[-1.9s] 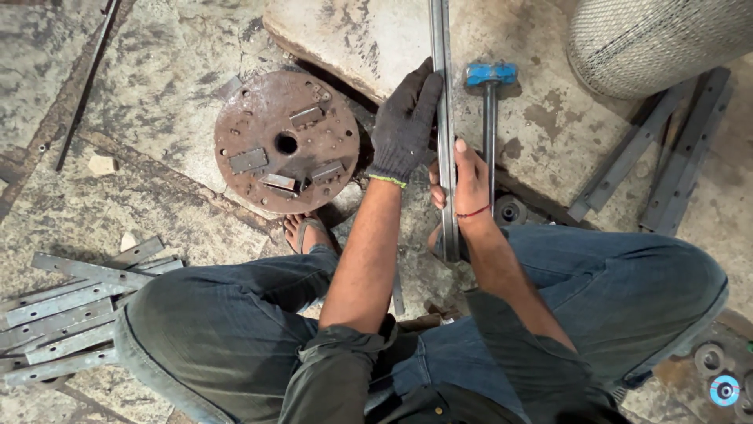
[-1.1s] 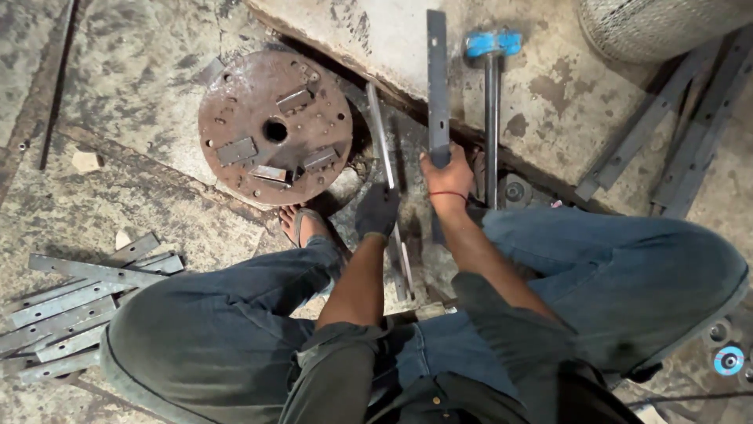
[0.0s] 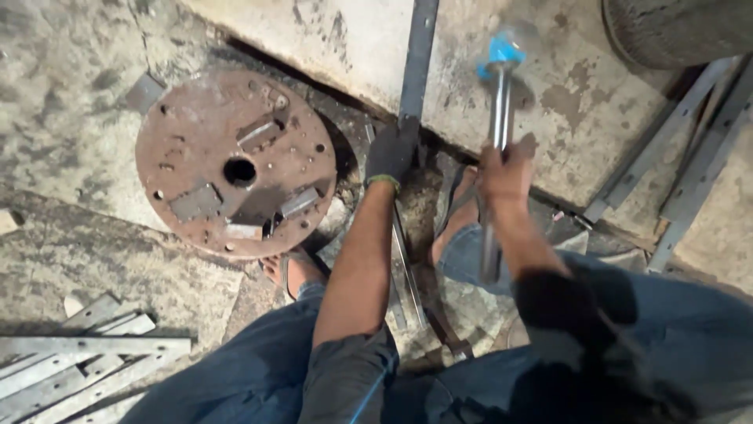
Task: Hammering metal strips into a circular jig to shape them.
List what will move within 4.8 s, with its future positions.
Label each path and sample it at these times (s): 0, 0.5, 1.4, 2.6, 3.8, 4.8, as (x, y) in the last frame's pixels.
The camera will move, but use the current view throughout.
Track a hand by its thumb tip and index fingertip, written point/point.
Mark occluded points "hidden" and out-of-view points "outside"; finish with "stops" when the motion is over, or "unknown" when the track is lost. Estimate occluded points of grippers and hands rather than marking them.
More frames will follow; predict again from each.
blue-headed hammer with steel handle: (499, 135) (445, 121) (460, 57) (463, 83) (499, 110) (503, 129)
flat dark metal strip with holes: (415, 71) (415, 87) (415, 44) (426, 41) (443, 24) (451, 32)
left hand: (414, 118)/(403, 133) (413, 119)/(408, 134) (407, 136)/(400, 159) (418, 120)/(409, 142) (461, 94)/(434, 73) (477, 68)/(446, 39)
right hand: (488, 139)/(495, 152) (436, 134)/(456, 139) (449, 71)/(465, 89) (449, 101)/(465, 111) (469, 129)/(484, 136) (472, 133)/(465, 146)

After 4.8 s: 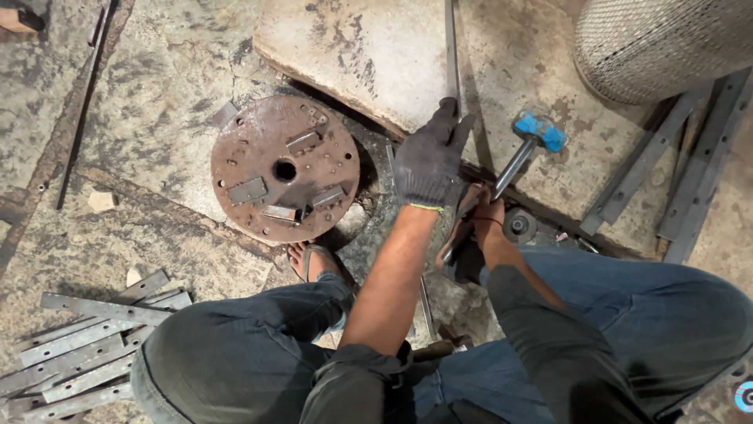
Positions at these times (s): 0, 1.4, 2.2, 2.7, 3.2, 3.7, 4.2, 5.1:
flat dark metal strip with holes: (453, 94) (448, 106) (470, 145) (447, 127) (440, 116) (442, 129) (464, 153) (472, 148)
narrow shiny steel bar: (395, 194) (395, 194) (421, 229) (431, 245) (433, 171) (496, 200) (516, 239) (495, 255)
left hand: (471, 117)/(451, 99) (444, 128)/(458, 141) (424, 214)/(403, 225) (428, 218)/(417, 221) (393, 124)/(399, 130) (445, 108)/(439, 100) (461, 107)/(449, 77) (464, 107)/(451, 72)
right hand: (487, 184)/(482, 196) (484, 198)/(499, 203) (461, 159)/(457, 162) (445, 166)/(455, 161) (441, 185)/(461, 160) (449, 199)/(444, 178) (480, 191)/(453, 190) (487, 190)/(456, 199)

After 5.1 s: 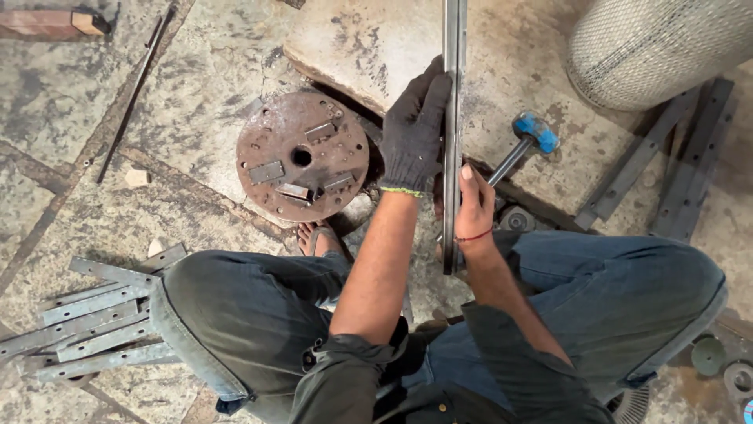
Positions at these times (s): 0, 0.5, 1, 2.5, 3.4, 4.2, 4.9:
blue-headed hammer with steel handle: (506, 166) (506, 166) (506, 166) (506, 166) (506, 166) (506, 166) (492, 159)
flat dark metal strip with holes: (456, 132) (451, 127) (451, 135) (441, 152) (427, 150) (434, 140) (436, 120)
narrow shiny steel bar: (448, 132) (444, 127) (445, 135) (435, 151) (410, 123) (384, 219) (384, 219)
left hand: (444, 81)/(436, 61) (436, 87)/(437, 78) (434, 89)/(435, 81) (421, 95)/(428, 93) (410, 120)/(405, 125) (428, 192)/(431, 207) (433, 150)/(436, 168)
right hand: (470, 168)/(444, 179) (465, 169)/(443, 172) (465, 169)/(443, 182) (456, 172)/(438, 177) (423, 195)/(435, 172) (430, 153)/(450, 138) (481, 164)/(484, 171)

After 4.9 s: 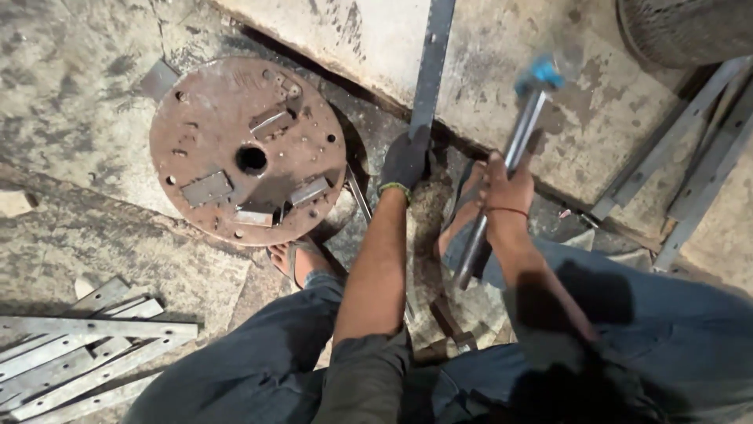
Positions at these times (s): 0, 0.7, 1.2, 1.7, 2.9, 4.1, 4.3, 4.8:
blue-headed hammer with steel handle: (512, 159) (456, 58) (464, 76) (460, 143) (501, 81) (512, 142) stops
flat dark metal strip with holes: (428, 77) (430, 68) (430, 66) (431, 75) (428, 79) (425, 126) (429, 127) (476, 100)
narrow shiny steel bar: (365, 212) (365, 212) (365, 212) (365, 212) (365, 212) (363, 241) (365, 229) (417, 146)
left hand: (426, 127)/(428, 147) (424, 134)/(421, 151) (420, 139)/(412, 152) (427, 127)/(435, 154) (416, 168)/(411, 184) (375, 224)/(352, 224) (372, 224)/(360, 219) (419, 144)/(412, 136)
right hand: (494, 160)/(496, 165) (454, 41)/(452, 69) (464, 60)/(454, 95) (460, 133)/(452, 159) (490, 59)/(486, 83) (426, 152)/(414, 168) (422, 161)/(423, 175) (461, 191)/(462, 171)

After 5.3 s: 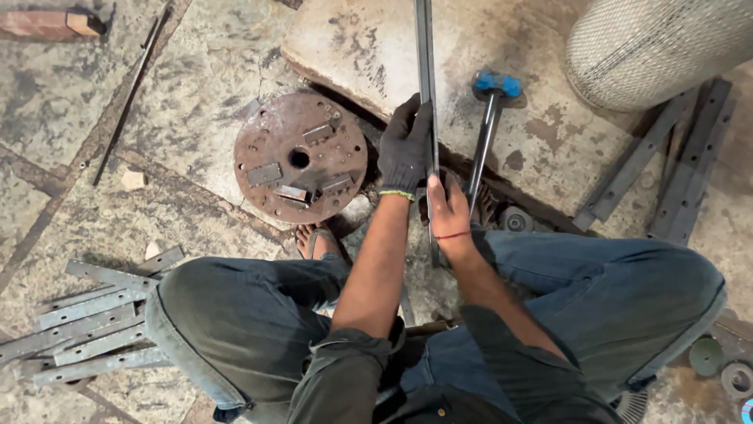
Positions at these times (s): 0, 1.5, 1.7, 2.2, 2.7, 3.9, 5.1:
flat dark metal strip with holes: (432, 127) (442, 155) (442, 154) (459, 132) (437, 140) (453, 139) (442, 137)
narrow shiny steel bar: (425, 124) (433, 155) (431, 155) (416, 138) (430, 139) (435, 139) (402, 169)
left hand: (428, 108)/(416, 99) (427, 104)/(424, 89) (428, 103)/(425, 90) (414, 100)/(410, 86) (432, 106)/(424, 89) (437, 103)/(436, 87) (404, 162)/(398, 168)
right hand: (434, 179)/(431, 177) (452, 177)/(436, 183) (453, 171)/(433, 184) (445, 178)/(460, 182) (434, 176)/(428, 188) (461, 170)/(443, 188) (429, 176)/(445, 177)

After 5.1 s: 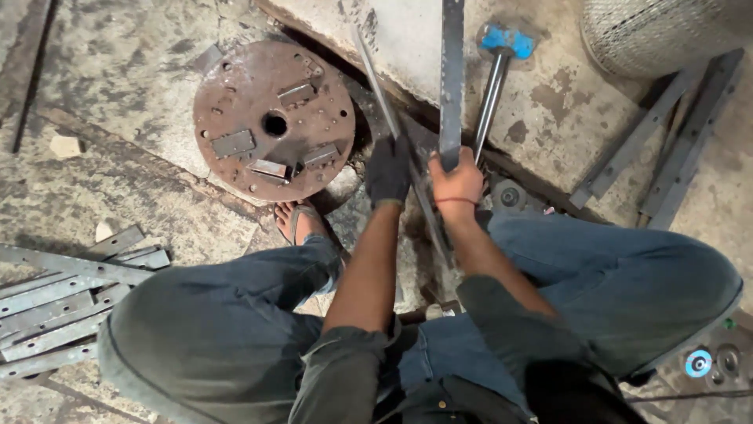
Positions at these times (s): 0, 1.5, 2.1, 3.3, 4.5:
blue-headed hammer with steel handle: (489, 100) (486, 131) (493, 93) (490, 29) (506, 85)
flat dark metal strip with holes: (451, 106) (448, 79) (450, 69) (447, 63) (452, 76)
narrow shiny steel bar: (402, 147) (416, 179) stops
left hand: (403, 136)/(394, 140) (442, 108)/(441, 135) (441, 110)/(438, 131) (432, 136)/(427, 159) (462, 183)/(445, 190)
right hand: (433, 153)/(451, 154) (474, 156)/(474, 173) (474, 123)/(484, 136) (473, 36)/(479, 61) (437, 108)/(456, 102)

